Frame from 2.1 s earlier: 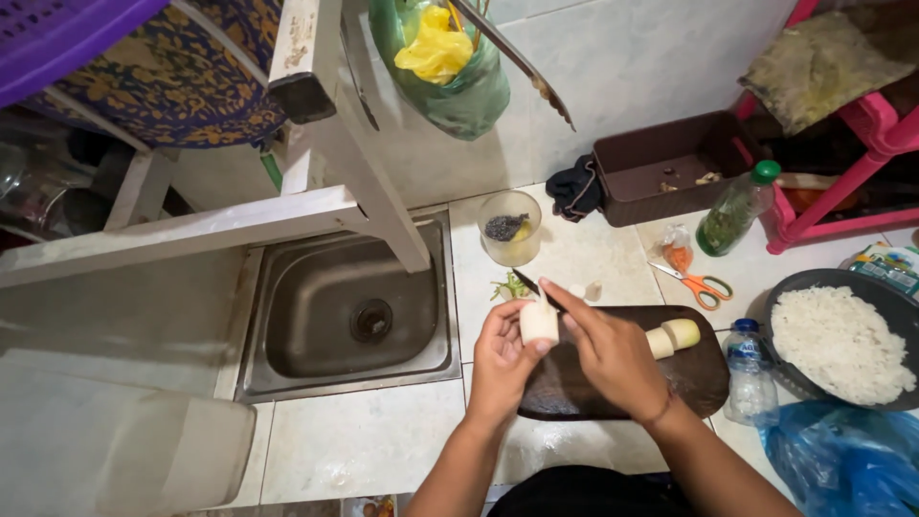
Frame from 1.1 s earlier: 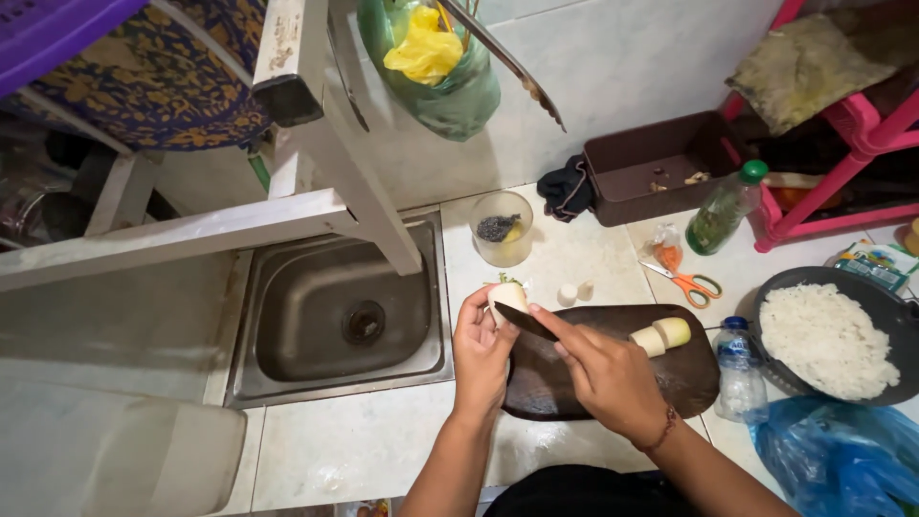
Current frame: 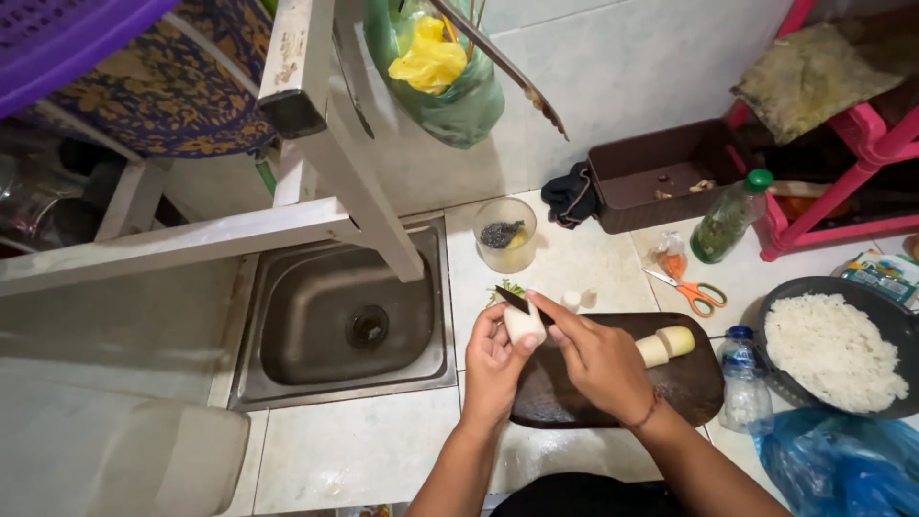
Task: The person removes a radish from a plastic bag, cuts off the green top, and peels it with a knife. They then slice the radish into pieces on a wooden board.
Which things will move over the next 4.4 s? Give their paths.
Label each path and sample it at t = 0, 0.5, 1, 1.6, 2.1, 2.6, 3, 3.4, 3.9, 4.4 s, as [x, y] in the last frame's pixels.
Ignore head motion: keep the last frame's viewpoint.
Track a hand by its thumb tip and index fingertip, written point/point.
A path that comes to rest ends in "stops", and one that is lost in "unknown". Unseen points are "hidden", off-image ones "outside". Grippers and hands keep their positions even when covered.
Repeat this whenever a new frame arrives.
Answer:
small dark-bladed knife: [523, 304] [508, 294] [537, 333] [538, 325] [543, 323] [526, 283] [529, 292] [526, 332] [524, 327] [523, 315]
white radish chunk: [524, 325] [506, 320] [516, 311] [524, 320] [526, 323] [504, 318] [496, 317] [504, 310] [509, 320] [520, 327]
left hand: [533, 336]/[518, 306] [515, 331]/[495, 304] [526, 327]/[507, 295] [537, 335]/[517, 301] [539, 338]/[517, 302] [514, 330]/[493, 301] [507, 329]/[491, 299] [516, 326]/[498, 295] [520, 334]/[503, 302] [530, 342]/[514, 308]
right hand: [558, 332]/[533, 291] [537, 321]/[511, 296] [566, 355]/[545, 316] [567, 349]/[550, 313] [571, 350]/[551, 311] [549, 312]/[533, 278] [555, 327]/[537, 288] [557, 362]/[533, 317] [557, 356]/[531, 313] [555, 344]/[532, 302]

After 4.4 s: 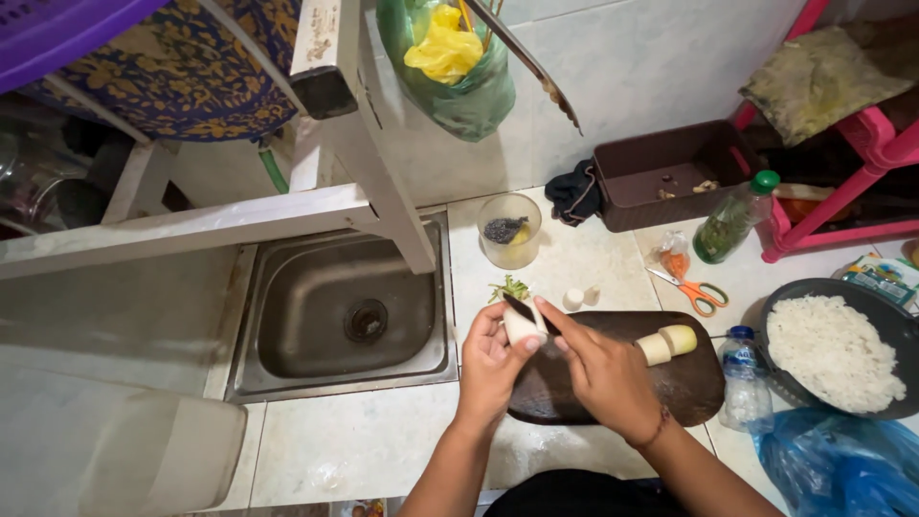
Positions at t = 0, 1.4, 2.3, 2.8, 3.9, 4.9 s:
small dark-bladed knife: [528, 312] [527, 321] [524, 271] [517, 300] [523, 306] [643, 357]
white radish chunk: [524, 323] [516, 316] [516, 323] [505, 318] [527, 331] [542, 329]
left hand: [535, 339]/[519, 304] [530, 332]/[507, 298] [529, 336]/[509, 303] [514, 329]/[497, 298] [539, 346]/[521, 311] [547, 337]/[539, 311]
right hand: [560, 342]/[538, 299] [557, 350]/[537, 305] [550, 302]/[535, 266] [552, 334]/[533, 290] [559, 338]/[536, 291] [642, 373]/[642, 337]

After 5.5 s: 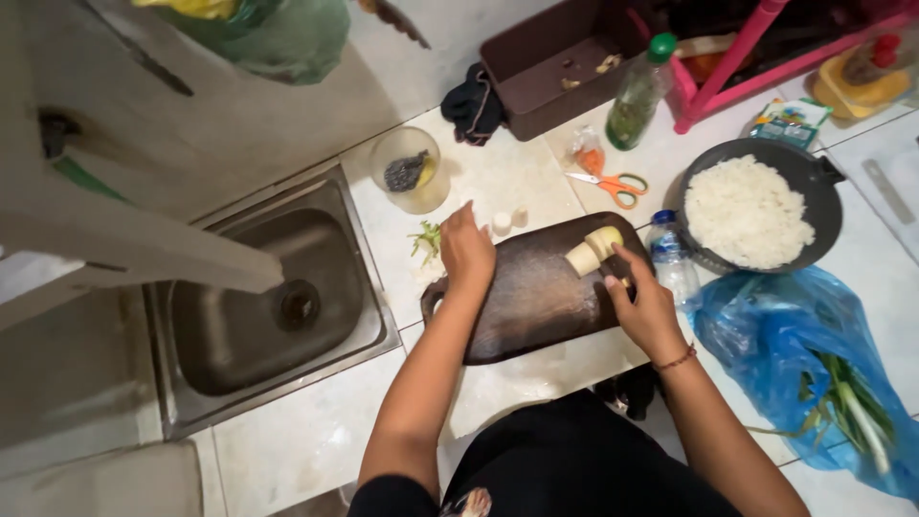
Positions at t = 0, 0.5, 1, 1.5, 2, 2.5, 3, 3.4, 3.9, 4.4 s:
small dark-bladed knife: [612, 270] [627, 259] [524, 264] [457, 319] [455, 312] [446, 299] [449, 280] [432, 259] [415, 208] [415, 297]
cream-colored radish chunk: [583, 258] [580, 254] [470, 255] [417, 306] [408, 297] [412, 288] [415, 282] [426, 283] [366, 278] [373, 281]
left hand: [485, 230]/[475, 205] [592, 265]/[573, 244] [461, 257]/[472, 241] [442, 309]/[418, 273] [426, 306]/[409, 266] [440, 294]/[409, 260] [445, 290]/[415, 256] [451, 286]/[426, 256] [390, 282]/[365, 257] [404, 288]/[377, 259]
right hand: [609, 279]/[618, 242] [621, 269]/[629, 233] [543, 294]/[528, 252] [496, 334]/[461, 299] [496, 326]/[459, 292] [487, 314]/[452, 278] [491, 301]/[454, 264] [471, 278]/[437, 240] [459, 238]/[412, 206] [460, 313]/[417, 274]

